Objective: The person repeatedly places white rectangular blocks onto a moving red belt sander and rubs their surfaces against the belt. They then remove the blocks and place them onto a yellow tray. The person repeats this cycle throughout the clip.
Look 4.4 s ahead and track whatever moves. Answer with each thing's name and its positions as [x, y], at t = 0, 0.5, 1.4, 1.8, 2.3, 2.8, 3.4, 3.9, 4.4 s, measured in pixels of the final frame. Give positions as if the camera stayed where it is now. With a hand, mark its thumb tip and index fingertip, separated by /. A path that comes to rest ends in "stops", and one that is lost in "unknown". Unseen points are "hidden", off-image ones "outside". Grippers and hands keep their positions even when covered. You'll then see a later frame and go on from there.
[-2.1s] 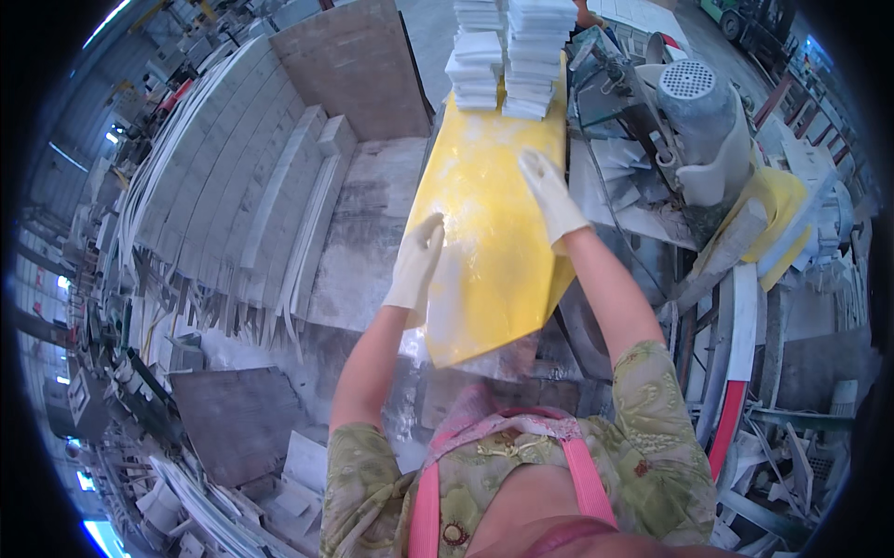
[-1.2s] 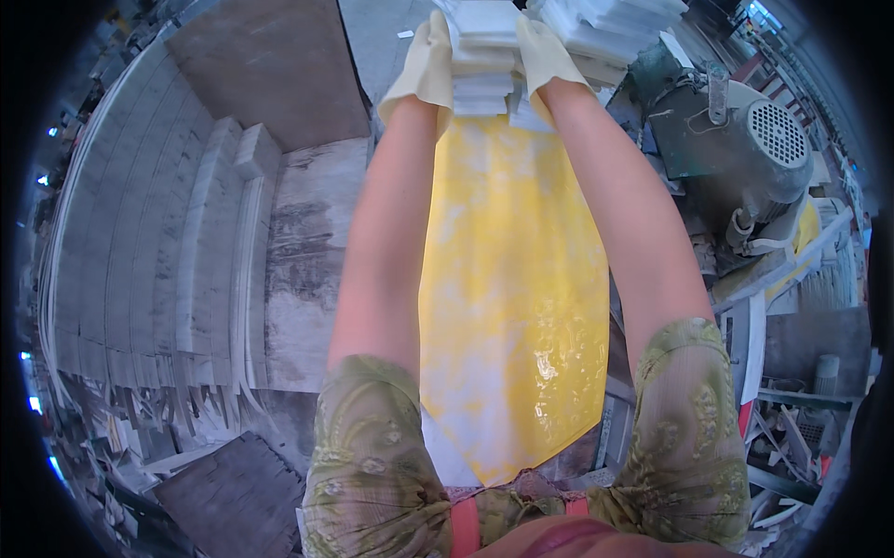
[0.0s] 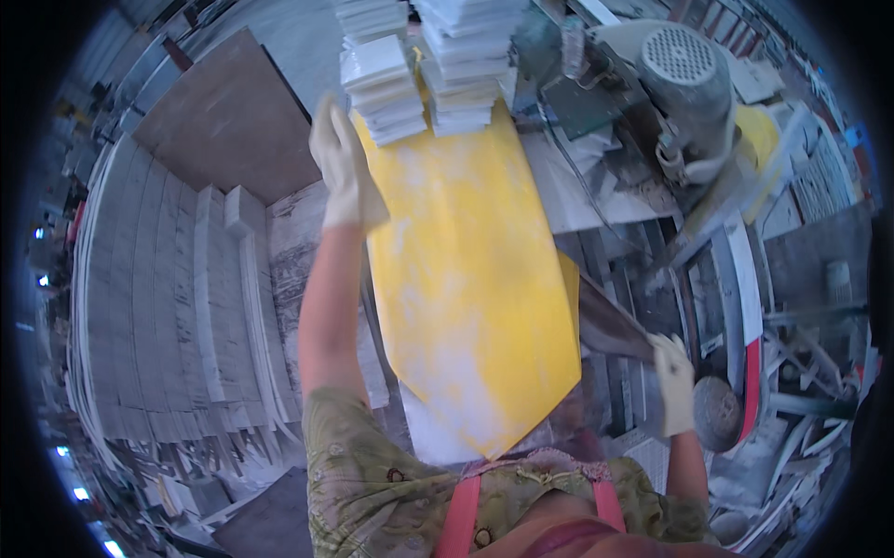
bunch of white marble tiles: hidden hidden [801, 309] [801, 309] [777, 307] [542, 434] [524, 405] [509, 380] [518, 379]
left hand: [341, 115]/[328, 103] [537, 351]/[542, 352] [543, 328]/[535, 310] [541, 329]/[536, 312] [554, 320]/[543, 303] [506, 357]/[475, 353] [485, 343]/[448, 337] [472, 342]/[440, 349] [474, 348]/[449, 344]
right hand: [659, 353]/[653, 343] [731, 389]/[739, 378] [734, 302]/[738, 278] [721, 293]/[732, 261] [726, 277]/[728, 270] [479, 384]/[482, 339] [600, 344]/[599, 314] [712, 307]/[718, 293] [712, 298]/[710, 290]

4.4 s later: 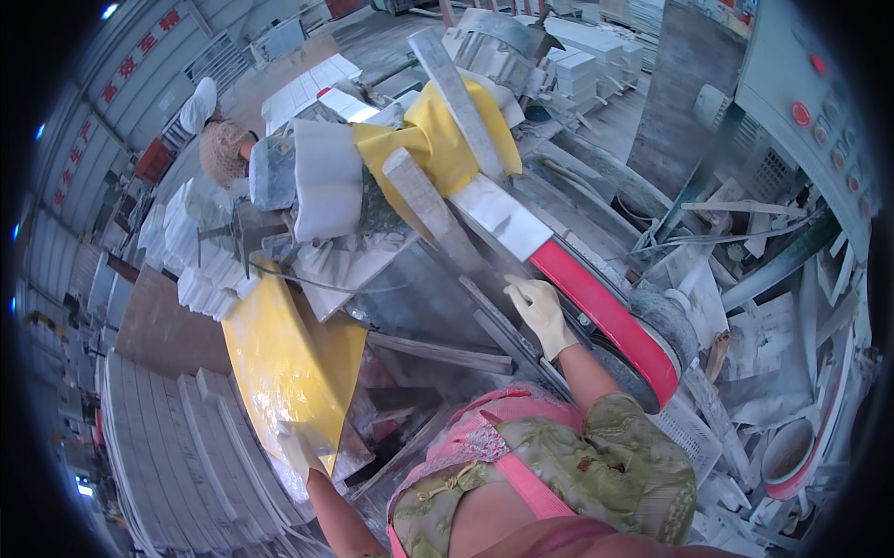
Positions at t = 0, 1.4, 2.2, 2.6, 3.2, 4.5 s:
right hand: [512, 288]/[512, 280] [505, 279]/[512, 297] [505, 279]/[512, 299] [504, 278]/[512, 300] [525, 271]/[528, 272] [531, 280]/[537, 273]

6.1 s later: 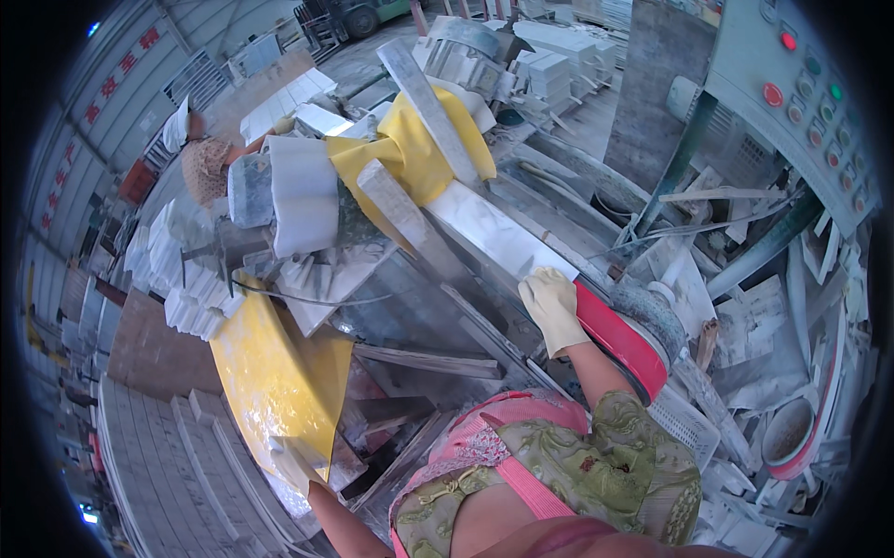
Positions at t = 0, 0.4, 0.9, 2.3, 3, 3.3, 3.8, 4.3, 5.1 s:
bunch of white marble tiles: [555, 268] [555, 268] [556, 284] [513, 256] [290, 427] [295, 442] hidden hidden hidden
left hand: [282, 437]/[282, 440] [281, 438]/[280, 439] [282, 441]/[281, 440] [290, 437]/[288, 448] [277, 437]/[287, 441] [265, 430]/[281, 427] [283, 431]/[268, 431] stops
right hand: [525, 283]/[530, 288] [526, 286]/[532, 289] [574, 318]/[560, 285] [520, 266]/[513, 246] [280, 436]/[278, 421] [310, 473]/[286, 432] [380, 348]/[369, 335] [520, 272]/[502, 236] [489, 246]/[467, 218]

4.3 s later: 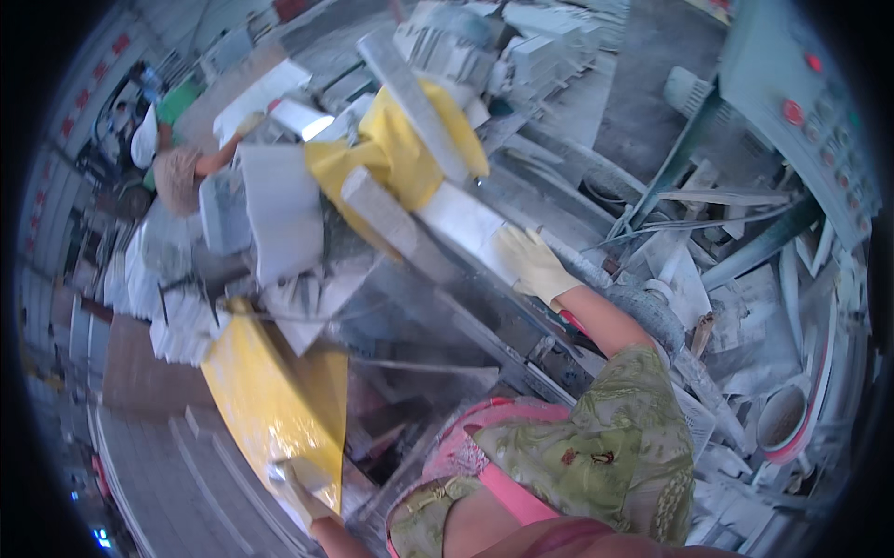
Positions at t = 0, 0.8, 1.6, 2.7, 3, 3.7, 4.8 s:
bunch of white marble tiles: [279, 473] [277, 472] [279, 469] [297, 450] [292, 460] [294, 469] [296, 466]
left hand: [288, 464]/[274, 460] [286, 467]/[279, 463] [286, 462]/[271, 461] [304, 445]/[288, 457] [286, 452]/[272, 454] [284, 463]/[270, 464] [281, 460]/[272, 457]
right hand: [521, 279]/[502, 242] [487, 253]/[463, 223] [473, 233]/[469, 226] [348, 432]/[329, 413] [423, 261]/[426, 250] [429, 213]/[447, 181] [431, 218]/[451, 189]

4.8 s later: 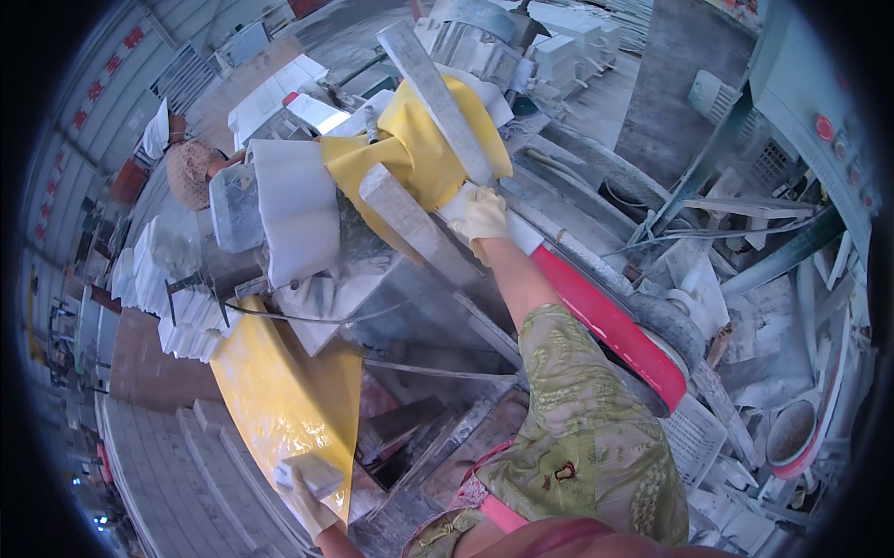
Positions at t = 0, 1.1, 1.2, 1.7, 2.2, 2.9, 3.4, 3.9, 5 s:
bunch of white marble tiles: [468, 209] [495, 220] [495, 222] [514, 246] [501, 235] [495, 241] [494, 229] [481, 210] [317, 457]
left hand: [293, 468]/[283, 464] [298, 453]/[282, 456] [297, 454]/[281, 456] [289, 457]/[283, 455] [288, 457]/[281, 454] [290, 458]/[281, 458] [299, 453]/[284, 458] stops
right hand: [452, 225]/[474, 195] [488, 235]/[508, 214] [488, 237]/[509, 217] [564, 276]/[545, 247] [538, 254]/[529, 234] [512, 248]/[488, 222] [504, 236]/[481, 213] [473, 187]/[459, 168] [352, 469]/[307, 422]

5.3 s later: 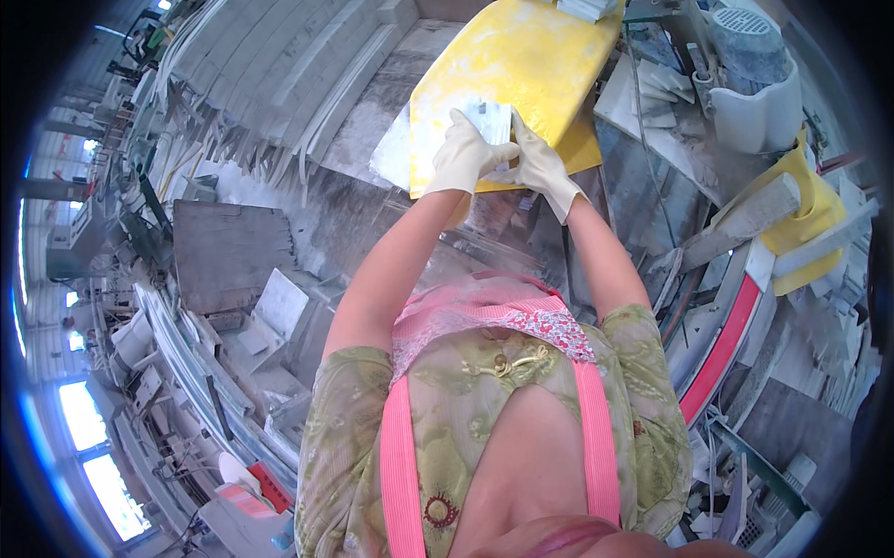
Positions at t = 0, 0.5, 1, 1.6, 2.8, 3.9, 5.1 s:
bunch of white marble tiles: [486, 131] [490, 124] [455, 135] outside outside outside hidden
left hand: [518, 156]/[448, 116] [510, 142]/[467, 125] [456, 139]/[455, 135] outside outside [474, 162]/[491, 154] [498, 150]/[482, 138]
right hand: [485, 177]/[508, 109] [477, 171]/[501, 129] [508, 135]/[522, 109] [516, 138]/[532, 110] [508, 133]/[526, 108] [505, 119]/[522, 102] [676, 356]/[677, 348]

